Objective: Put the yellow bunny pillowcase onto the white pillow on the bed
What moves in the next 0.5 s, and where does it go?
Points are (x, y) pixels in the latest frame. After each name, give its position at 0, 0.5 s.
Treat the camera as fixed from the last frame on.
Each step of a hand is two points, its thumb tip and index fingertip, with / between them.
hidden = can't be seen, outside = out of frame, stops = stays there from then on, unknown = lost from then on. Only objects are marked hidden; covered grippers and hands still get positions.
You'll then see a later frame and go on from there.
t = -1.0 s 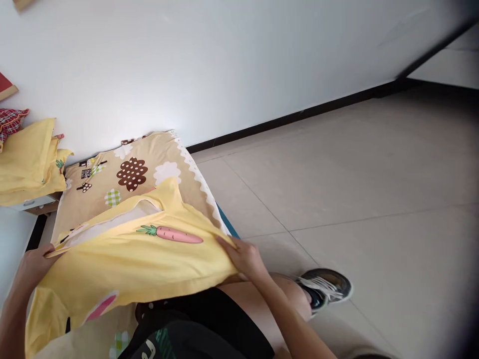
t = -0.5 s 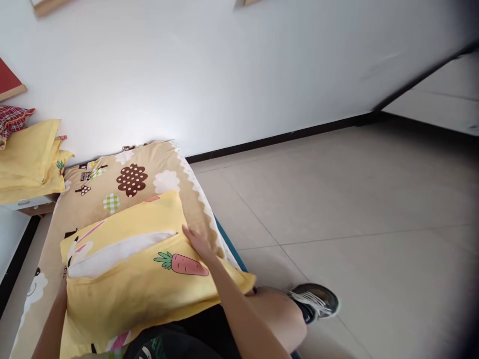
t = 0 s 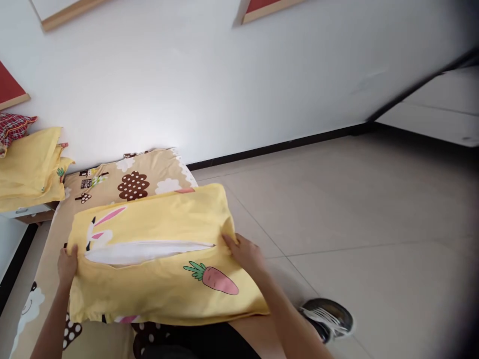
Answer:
left hand: (76, 245)/(71, 244) (137, 241)/(135, 228)
right hand: (228, 235)/(230, 240) (180, 243)/(179, 229)

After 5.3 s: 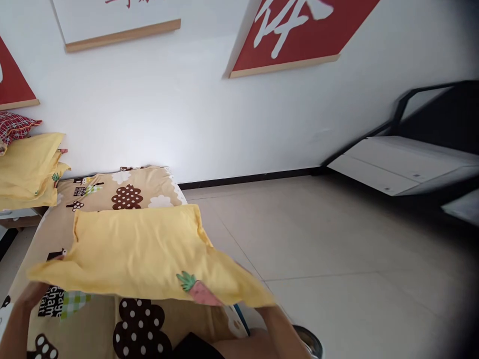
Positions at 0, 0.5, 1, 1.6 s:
pillow in yellow bunny pillowcase: (142, 255) (141, 270) stops
left hand: (58, 261)/(62, 257) (122, 241)/(124, 227) unknown

